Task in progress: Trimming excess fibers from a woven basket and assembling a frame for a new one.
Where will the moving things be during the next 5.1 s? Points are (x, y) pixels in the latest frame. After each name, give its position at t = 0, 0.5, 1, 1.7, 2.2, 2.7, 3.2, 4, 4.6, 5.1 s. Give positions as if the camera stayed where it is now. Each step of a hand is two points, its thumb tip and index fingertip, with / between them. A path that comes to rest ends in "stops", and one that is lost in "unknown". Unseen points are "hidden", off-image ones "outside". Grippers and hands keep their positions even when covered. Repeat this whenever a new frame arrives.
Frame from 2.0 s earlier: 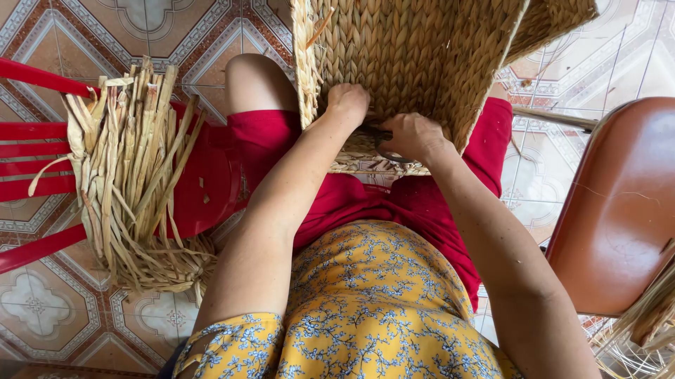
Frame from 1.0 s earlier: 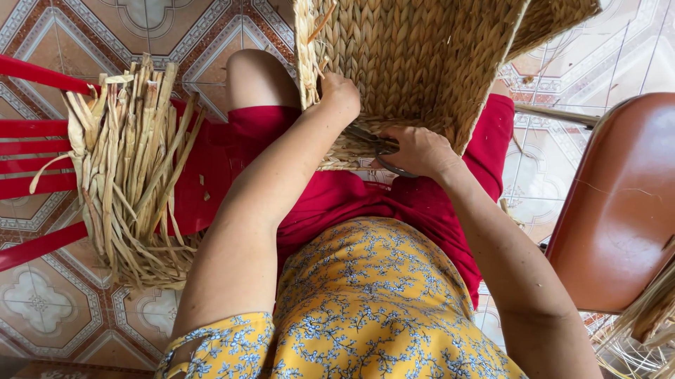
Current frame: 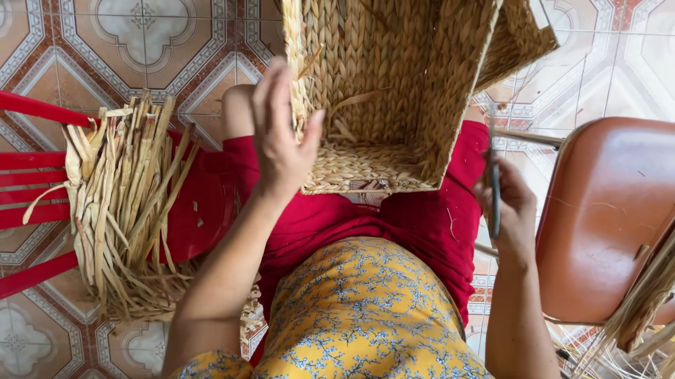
woven rectangular basket: (382, 84) (392, 78) (376, 76) (364, 76) (362, 83) (360, 43) (363, 67) (376, 73) (372, 71) (382, 66)
metal scissors: (493, 174) (481, 109) (395, 184) (490, 175) (499, 148) (468, 117) (492, 74) (489, 113) (484, 117) (483, 138)
left hand: (337, 118)/(316, 72) (303, 89)/(284, 52) unknown
right hand: (466, 191)/(474, 156) (460, 120)/(471, 100) (387, 190)/(383, 175) (466, 183)/(481, 164) (481, 149)/(490, 138) (455, 137)/(474, 120) (488, 98)/(503, 76) (481, 139)/(499, 116) (478, 143)/(496, 121) (469, 161)/(483, 135)

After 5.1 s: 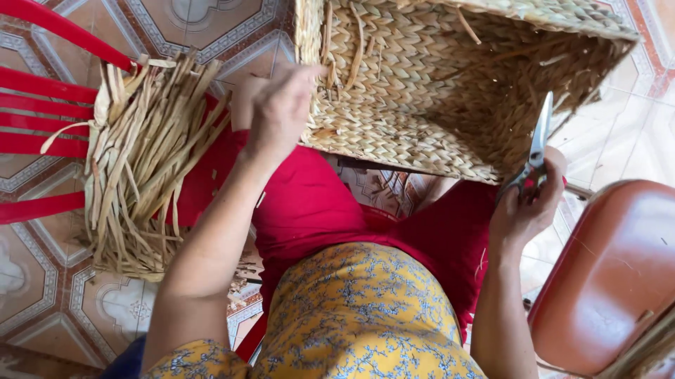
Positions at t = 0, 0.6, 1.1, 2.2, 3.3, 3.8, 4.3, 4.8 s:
metal scissors: (534, 163) (366, 162) (353, 154) (361, 157) (345, 167) (344, 170) (382, 154) (367, 139)
left hand: (308, 86)/(312, 65) (329, 111)/(333, 115) (331, 117)/(335, 123) (342, 94)/(348, 89) (322, 117)/(323, 104) (333, 99)/(333, 93) (340, 100)/(336, 99) (337, 100)/(335, 101)
right hand: (513, 183)/(535, 160) (372, 185)/(379, 154) (357, 174)/(368, 151) (368, 183)/(378, 158) (339, 158)/(339, 173) (340, 176)/(344, 175) (373, 179)/(388, 144) (358, 161)/(372, 130)

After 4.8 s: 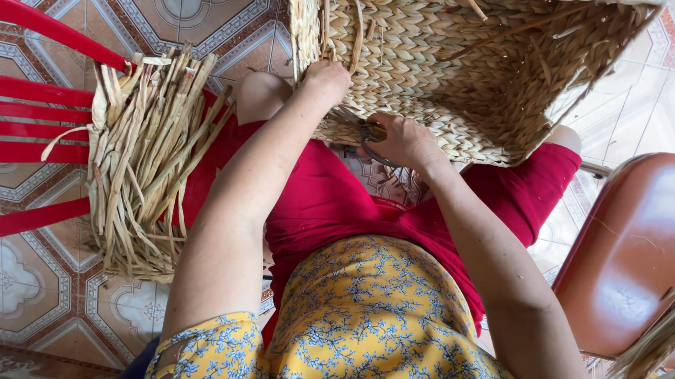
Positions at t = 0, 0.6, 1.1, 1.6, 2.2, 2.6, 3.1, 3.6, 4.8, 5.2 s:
woven rectangular basket: (454, 61) (452, 61) (454, 63) (452, 62) (444, 64) (442, 64) (432, 65) (424, 67) (411, 65) (409, 66)
metal scissors: (366, 130) (355, 125) (410, 130) (395, 132) (449, 151) (441, 144) (463, 150) (488, 178) (501, 191) (498, 193)
left hand: (333, 91)/(331, 91) (329, 91)/(329, 92) (352, 109)/(349, 104) (362, 82)/(360, 83) (389, 120)/(386, 118) (389, 120)/(386, 117) (391, 89)/(390, 91) (450, 131)/(446, 131) (479, 146)/(478, 144) (476, 142)/(472, 141)
right hand: (358, 153)/(371, 121) (356, 141)/(355, 118) (403, 148)/(412, 117) (398, 149)/(401, 120) (444, 173)/(453, 139) (440, 166)/(446, 135) (460, 178)/(462, 146) (479, 210)/(502, 172) (490, 219)/(511, 186) (489, 220)/(507, 191)

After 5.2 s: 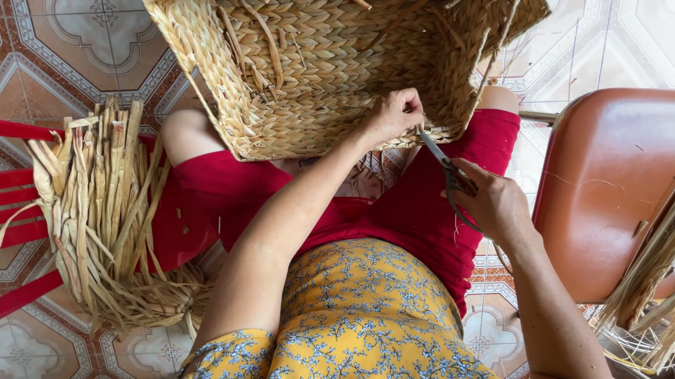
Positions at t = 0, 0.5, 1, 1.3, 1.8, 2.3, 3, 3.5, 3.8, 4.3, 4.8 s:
metal scissors: (448, 166) (454, 171) (501, 150) (483, 148) (466, 165) (462, 163) (445, 136) (429, 127) (434, 135) (430, 124) (424, 118)
left hand: (420, 117)/(415, 118) (417, 94)/(416, 91) (436, 116)/(432, 119) (434, 99)/(429, 100) (401, 105)/(405, 102) (386, 93)/(390, 97) (392, 103)/(391, 105) (405, 87)/(400, 88) (393, 78)/(391, 78) (391, 87)/(391, 80) (384, 60)/(384, 58)
right hand: (445, 196)/(456, 161) (450, 198)/(465, 165) (501, 181)/(501, 138) (504, 166)/(493, 131) (463, 197)/(477, 159) (462, 190)/(468, 155) (438, 178)/(459, 131) (420, 154)/(437, 118) (429, 159)/(444, 135) (423, 156)/(445, 115) (419, 136)/(429, 115)

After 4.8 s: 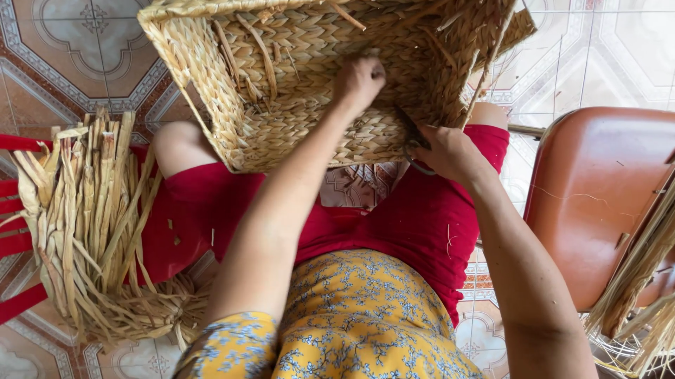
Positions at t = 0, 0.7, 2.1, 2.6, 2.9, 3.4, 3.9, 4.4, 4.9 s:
metal scissors: (416, 135) (399, 161) (415, 156) (411, 161) (392, 154) (396, 148) (401, 183) (394, 183) (397, 191)
left hand: (377, 79)/(377, 77) (334, 162)/(372, 141) (320, 105)/(317, 104) (334, 116)/(334, 117) (342, 119)/(338, 118) (319, 111)/(325, 110) (348, 162)/(345, 157) (356, 152)/(351, 151) (322, 125)/(313, 124)
right hand: (411, 152)/(420, 132) (400, 177)/(405, 158) (413, 185)/(417, 150) (413, 188)/(419, 154) (395, 174)/(397, 141) (398, 175)/(398, 143) (410, 214)/(408, 172) (405, 211)/(396, 171) (412, 217)/(406, 181)

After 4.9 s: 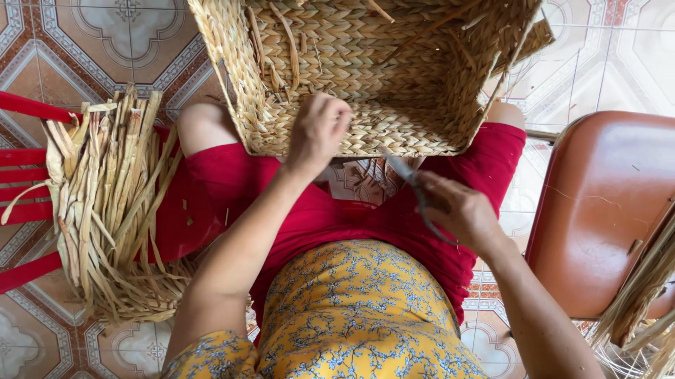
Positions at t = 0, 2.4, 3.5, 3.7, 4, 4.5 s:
metal scissors: (416, 182) (428, 174) (449, 179) (449, 182) (432, 174) (441, 165)
left hand: (346, 111)/(339, 109) (402, 41)/(386, 54) (397, 124)/(397, 129) (412, 141)/(404, 139) (408, 136)/(403, 136) (400, 124)/(389, 112)
right hand: (429, 209)/(426, 172) (421, 207)/(441, 164) (450, 204)/(458, 174) (450, 209)/(459, 177) (430, 200)/(441, 166) (432, 198)/(450, 161)

